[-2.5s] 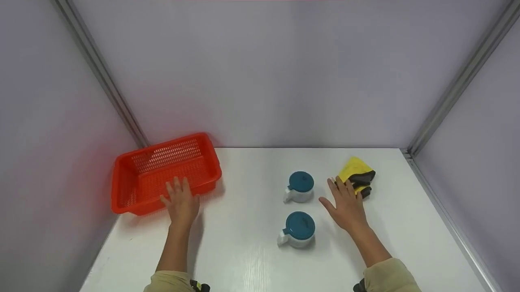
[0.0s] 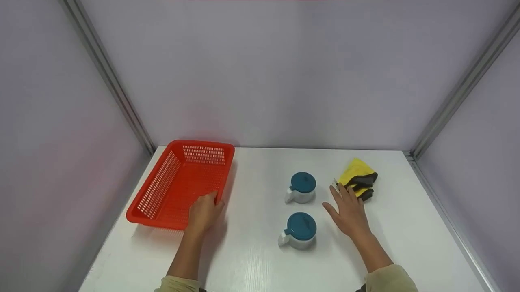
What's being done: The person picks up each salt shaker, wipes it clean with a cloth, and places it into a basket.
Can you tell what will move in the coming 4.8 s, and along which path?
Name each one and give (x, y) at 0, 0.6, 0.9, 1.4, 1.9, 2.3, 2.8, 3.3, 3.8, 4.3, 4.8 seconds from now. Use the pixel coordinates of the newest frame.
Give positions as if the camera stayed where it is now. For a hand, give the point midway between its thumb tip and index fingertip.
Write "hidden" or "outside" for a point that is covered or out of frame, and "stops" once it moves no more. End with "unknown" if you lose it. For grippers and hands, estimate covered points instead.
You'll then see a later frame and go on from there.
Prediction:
yellow and dark gray cloth: (359, 178) (359, 178) (359, 178) (359, 178) (359, 178) (359, 178) (359, 178) (359, 178) (356, 174) (354, 182) (353, 190)
left hand: (219, 203) (223, 200) (224, 199) (247, 187) (277, 207) (287, 218) (291, 228) (287, 231) (284, 229) (282, 224) (282, 221)

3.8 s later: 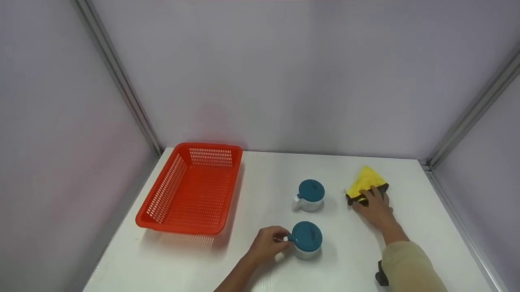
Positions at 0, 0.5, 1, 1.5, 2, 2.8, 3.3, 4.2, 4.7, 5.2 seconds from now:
white shaker with teal lid: (305, 239) (304, 237) (303, 234) (304, 232) (302, 231) (302, 232) (302, 232) (303, 230) (300, 226) (299, 225)
yellow and dark gray cloth: (367, 185) (365, 193) (364, 202) (363, 204) (361, 208) (355, 219) (353, 222) (349, 230) (348, 230) (344, 225)
left hand: (290, 240) (288, 234) (288, 231) (289, 229) (287, 230) (288, 231) (288, 231) (289, 229) (285, 226) (284, 225)
right hand: (356, 197) (358, 207) (359, 203) (359, 205) (357, 208) (351, 216) (349, 221) (348, 226) (345, 223) (344, 215)

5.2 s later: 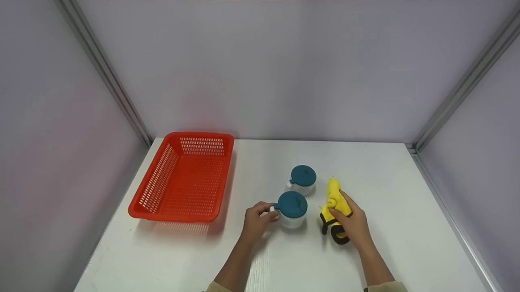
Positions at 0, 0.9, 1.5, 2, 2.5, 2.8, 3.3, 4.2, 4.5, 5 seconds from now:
yellow and dark gray cloth: (336, 208) (329, 212) (321, 213) (319, 214) (316, 215) stops
right hand: (335, 198) (330, 204) (321, 206) (318, 207) (315, 207) stops

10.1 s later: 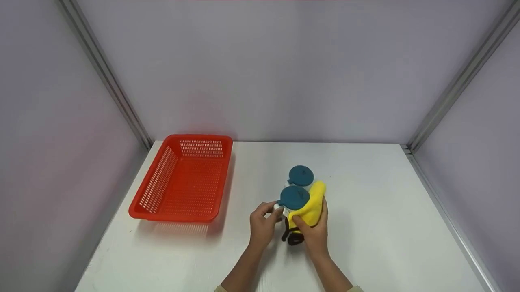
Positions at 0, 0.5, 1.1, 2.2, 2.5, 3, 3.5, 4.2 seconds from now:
yellow and dark gray cloth: (310, 212) (310, 213) (311, 215) (308, 216) (307, 218) (305, 219) stops
right hand: (308, 206) (311, 206) (313, 208) (306, 209) (305, 209) (303, 211) (304, 213) (299, 213)

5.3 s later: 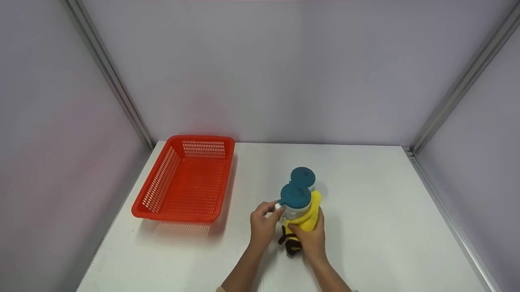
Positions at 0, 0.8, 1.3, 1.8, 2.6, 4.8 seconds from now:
white shaker with teal lid: (295, 200) (296, 203) (297, 203) (297, 206) (297, 207) (301, 212)
yellow and dark gray cloth: (304, 221) (312, 215) (314, 215) (315, 213) (317, 212) hidden
right hand: (303, 213) (310, 208) (315, 206) stops

